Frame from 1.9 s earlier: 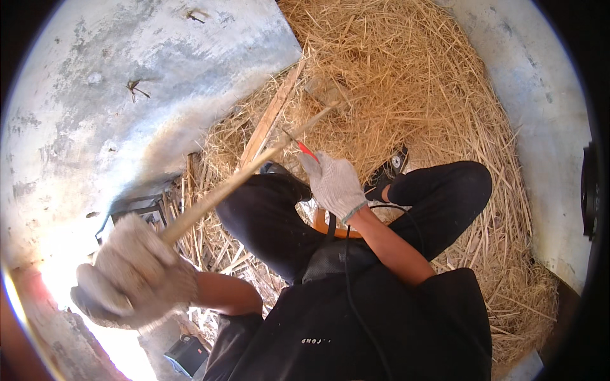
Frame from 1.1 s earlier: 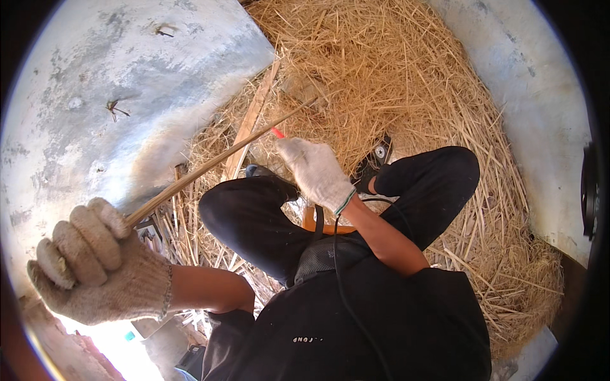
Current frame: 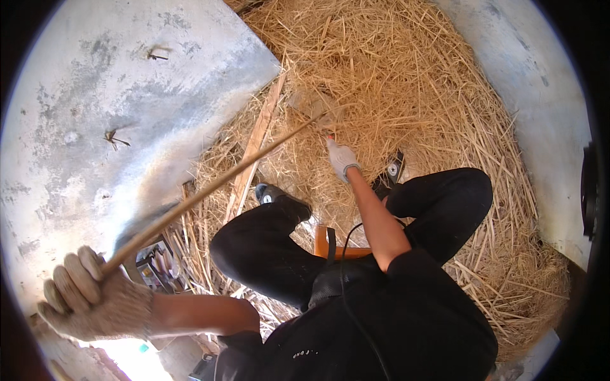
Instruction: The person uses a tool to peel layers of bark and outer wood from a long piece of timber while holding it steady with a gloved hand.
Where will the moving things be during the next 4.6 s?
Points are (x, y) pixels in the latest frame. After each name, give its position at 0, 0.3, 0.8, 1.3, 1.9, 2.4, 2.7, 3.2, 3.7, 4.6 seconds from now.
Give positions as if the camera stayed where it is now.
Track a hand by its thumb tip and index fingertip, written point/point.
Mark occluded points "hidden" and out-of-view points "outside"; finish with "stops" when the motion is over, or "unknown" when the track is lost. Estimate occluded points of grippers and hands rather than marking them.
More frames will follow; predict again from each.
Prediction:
long wooden strip: (214, 185) (206, 190) (212, 188) (207, 194) (212, 186) (200, 196) (206, 212) (213, 224) (219, 221) (208, 237)
red-handled knife: (328, 137) (272, 157) (331, 153) (308, 143) (305, 128) (338, 147) (300, 149) (302, 150) (351, 139) (294, 132)
left hand: (49, 283)/(73, 299) (51, 278)/(72, 291) (58, 281)/(80, 291) (56, 286)/(79, 294) (60, 288)/(84, 293) (34, 277)/(65, 289) (56, 306)/(86, 317) (76, 326)/(108, 340) (79, 323)/(109, 338) (84, 324)/(115, 340)
right hand: (333, 137)/(336, 155) (275, 166)/(284, 175) (335, 160)/(341, 181) (305, 149)/(313, 162) (301, 135)/(312, 143) (336, 144)/(341, 153) (305, 161)/(306, 172) (302, 156)/(307, 177) (348, 139)/(351, 154) (297, 153)/(307, 140)

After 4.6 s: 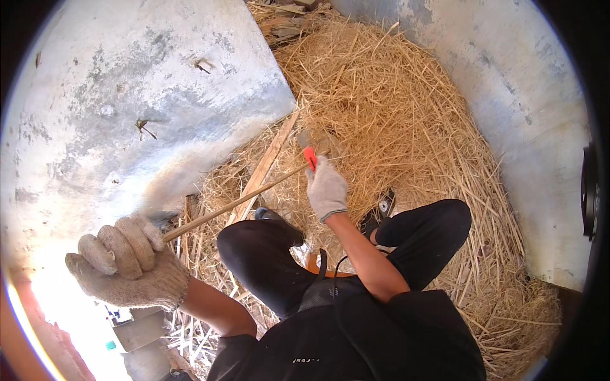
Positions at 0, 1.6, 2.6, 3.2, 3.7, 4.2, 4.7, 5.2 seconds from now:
long wooden strip: (238, 202) (253, 207) (251, 209) (254, 199) (248, 197) (241, 211) (252, 216) (249, 206)
red-handled knife: (309, 154) (323, 173) (285, 197) (299, 181) (276, 204) (279, 196) (305, 184) (317, 177)
left hand: (77, 250)/(110, 272) (124, 211)/(136, 239) (71, 253)/(126, 286) (70, 252)/(110, 278) (73, 248)/(116, 279) (77, 262)/(120, 289) (81, 272)/(131, 301) (80, 265)/(119, 289)
right hand: (308, 172)/(318, 163) (323, 181)/(325, 196) (289, 208)/(296, 217) (302, 196)/(307, 200) (279, 217)/(292, 220) (281, 208)/(293, 217) (312, 188)/(309, 217) (316, 181)/(325, 192)

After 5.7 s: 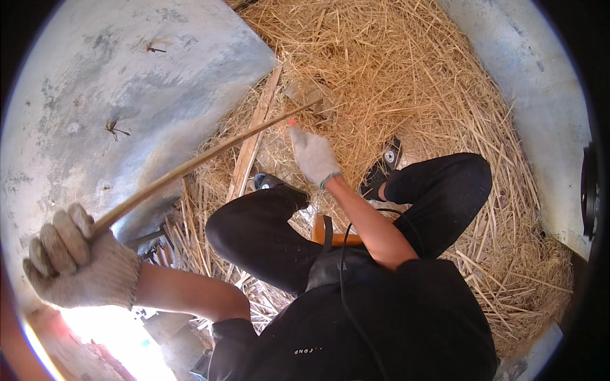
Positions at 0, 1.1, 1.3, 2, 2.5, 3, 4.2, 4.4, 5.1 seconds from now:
long wooden strip: (198, 160) (187, 146) (196, 142) (208, 224) (223, 259) (229, 229) (240, 229) (229, 212) (215, 181)
red-handled knife: (292, 122) (312, 110) (315, 106) (286, 177) (282, 177) (232, 255) (320, 143) (304, 144) (312, 113)
left hand: (32, 249)/(56, 268) (25, 236)/(46, 245) (21, 222)/(43, 226) (89, 334)/(130, 329) (120, 374)/(159, 358) (110, 367)/(160, 363) (116, 361)/(166, 360) (91, 337)/(135, 336) (74, 306)/(110, 309)
right hand: (290, 129)/(300, 150) (311, 113)/(321, 124) (330, 103)/(326, 117) (281, 193)/(296, 189) (294, 197)/(296, 187) (251, 270)/(263, 256) (315, 157)/(327, 170) (303, 161)/(309, 165) (313, 116)/(323, 131)

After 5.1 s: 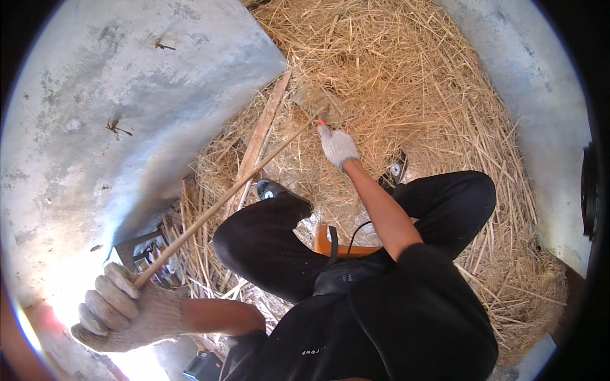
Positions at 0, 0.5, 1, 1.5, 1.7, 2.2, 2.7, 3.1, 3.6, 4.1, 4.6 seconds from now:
long wooden strip: (227, 196) (215, 195) (208, 198) (221, 207) (219, 196) (229, 200) (227, 191) (230, 192) (213, 205) (198, 269) (210, 288)
red-handled knife: (320, 123) (287, 116) (262, 163) (320, 138) (317, 132) (294, 154) (327, 132) (323, 120) (323, 122) (303, 171) (319, 164)
left hand: (80, 325)/(118, 329) (73, 307)/(109, 313) (70, 309)/(107, 315) (76, 319)/(115, 323) (73, 312)/(111, 316) (80, 330)/(114, 330) (76, 325)/(109, 324) (74, 324)/(108, 322) (80, 315)/(114, 318) (99, 350)/(131, 343) (105, 360)/(147, 358)
right hand: (322, 126)/(330, 142) (290, 126)/(301, 151) (264, 177)/(282, 177) (318, 152)/(329, 163) (316, 141)/(320, 159) (296, 162)/(308, 172) (326, 138)/(334, 150) (320, 126)/(324, 138) (324, 127)/(319, 151) (301, 204)/(303, 191) (318, 189)/(321, 184)

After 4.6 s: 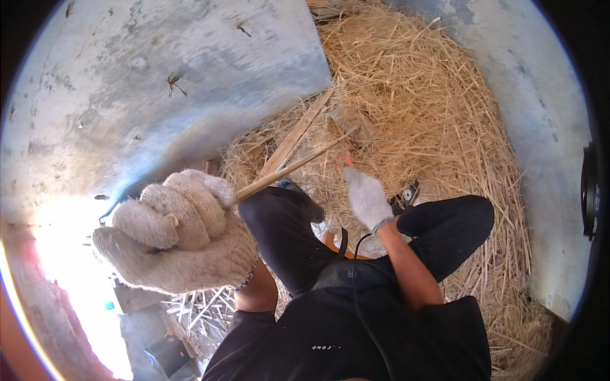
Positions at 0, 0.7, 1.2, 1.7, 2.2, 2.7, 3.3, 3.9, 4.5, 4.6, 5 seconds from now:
long wooden strip: (283, 172) (299, 160) (297, 161) (291, 166) (286, 161) (268, 179) (279, 219) (289, 200) (289, 194) (287, 196) (299, 189)
red-handled knife: (348, 161) (355, 157) (352, 160) (321, 168) (310, 170) (290, 193) (297, 203) (296, 205) (297, 195) (296, 191) (328, 175)
left hand: (122, 220)/(164, 250) (87, 240)/(153, 251) (91, 251)/(157, 252) (89, 239)/(158, 258) (90, 221)/(147, 240) (106, 242)/(156, 264) (121, 258)/(185, 283) (113, 244)/(181, 272) (114, 254)/(183, 268) (117, 258)/(186, 270) (110, 263)/(182, 277)
right hand: (343, 180)/(345, 180) (349, 170)/(350, 175) (343, 170)/(350, 184) (322, 179)/(325, 181) (315, 187)/(319, 191) (289, 206)/(302, 206) (299, 216)/(310, 221) (299, 224)/(306, 224) (303, 216)/(312, 220) (305, 210)/(314, 211) (328, 192)/(330, 200)

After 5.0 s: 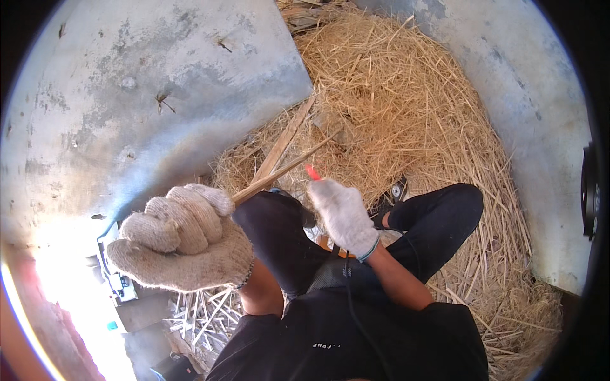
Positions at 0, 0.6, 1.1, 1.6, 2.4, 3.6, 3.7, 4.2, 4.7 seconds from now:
long wooden strip: (276, 175) (275, 159) (260, 144) (244, 142) (251, 148) (256, 137) (256, 136) (257, 138) (263, 143)
red-handled knife: (313, 173) (298, 184) (327, 155) (312, 142) (301, 159) (315, 146) (311, 147) (323, 135) (341, 138)
left hand: (109, 246)/(174, 261) (106, 232)/(160, 245) (94, 197)/(127, 206) (89, 175)/(114, 193) (88, 185)/(120, 204) (100, 183)/(119, 180) (102, 185)/(120, 179) (90, 181)/(134, 196) (125, 157)/(117, 177)
right hand: (314, 189)/(317, 198) (302, 191)/(308, 193) (324, 160)/(328, 170) (311, 145)/(319, 153) (302, 167)/(307, 179) (316, 154)/(318, 164) (315, 155)/(317, 164) (326, 140)/(328, 150) (342, 139)/(348, 155)

